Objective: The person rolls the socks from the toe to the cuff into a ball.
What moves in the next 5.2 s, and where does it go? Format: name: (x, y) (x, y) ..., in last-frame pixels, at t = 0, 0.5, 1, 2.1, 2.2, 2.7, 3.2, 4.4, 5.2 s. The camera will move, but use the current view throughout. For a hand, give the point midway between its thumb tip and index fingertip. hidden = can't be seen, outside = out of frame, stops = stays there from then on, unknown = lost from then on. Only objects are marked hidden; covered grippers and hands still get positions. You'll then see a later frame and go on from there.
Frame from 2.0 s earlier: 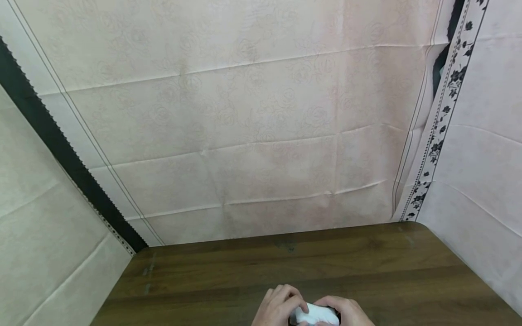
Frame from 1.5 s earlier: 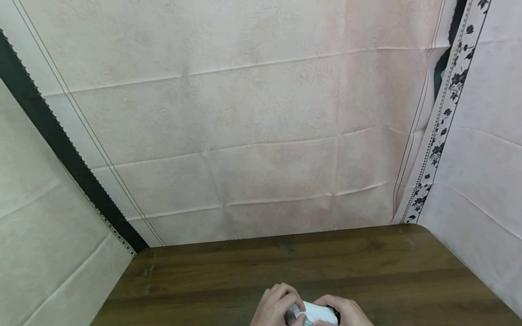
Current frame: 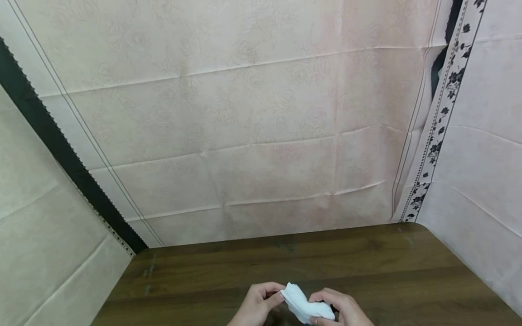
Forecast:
white socks: (306, 307) (306, 310) (304, 309) (308, 312) (309, 312) (311, 311) (308, 294) (302, 289) (302, 294)
left hand: (285, 294) (286, 297) (286, 295) (300, 305) (301, 307) (298, 310) (290, 295) (290, 278) (290, 286)
right hand: (308, 311) (308, 311) (306, 315) (306, 315) (306, 314) (306, 313) (308, 301) (300, 297) (303, 303)

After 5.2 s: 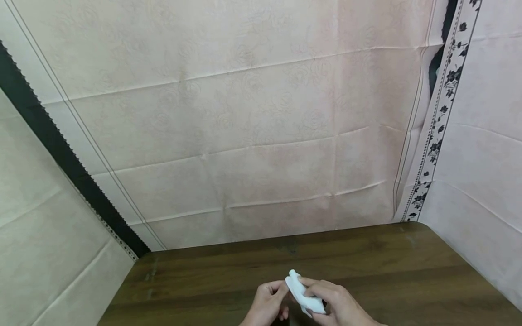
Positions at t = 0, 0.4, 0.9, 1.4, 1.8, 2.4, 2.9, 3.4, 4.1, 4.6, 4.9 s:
white socks: (303, 295) (306, 300) (309, 316) (306, 307) (307, 302) (306, 289) (309, 281) (308, 278) (307, 281) (304, 277) (304, 273)
left hand: (292, 287) (295, 290) (295, 307) (291, 300) (296, 293) (293, 288) (292, 283) (292, 282) (292, 284) (291, 280) (290, 277)
right hand: (305, 304) (304, 307) (307, 325) (306, 313) (308, 307) (318, 296) (310, 288) (307, 281) (312, 285) (309, 279) (312, 278)

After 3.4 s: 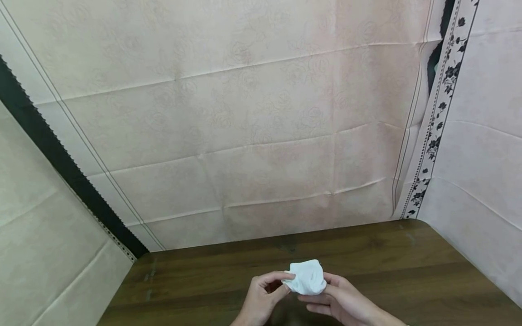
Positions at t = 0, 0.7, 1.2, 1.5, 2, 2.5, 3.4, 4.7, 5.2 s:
white socks: (307, 277) (306, 280) (303, 277) (303, 273) (304, 274) (303, 276) (305, 280) (299, 289) (301, 287)
right hand: (306, 281) (311, 285) (308, 278) (311, 277) (307, 285) (310, 275) (317, 269) (308, 280) (309, 280)

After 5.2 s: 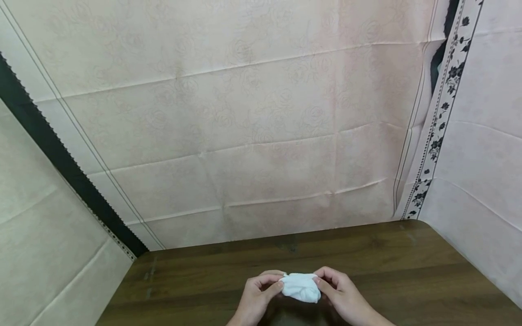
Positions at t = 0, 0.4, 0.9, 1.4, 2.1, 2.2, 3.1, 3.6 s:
white socks: (301, 287) (303, 289) (303, 292) (300, 294) (310, 305) (312, 306) (304, 287) (300, 290)
left hand: (283, 282) (282, 283) (283, 288) (283, 290) (289, 304) (291, 307) (291, 294) (284, 294)

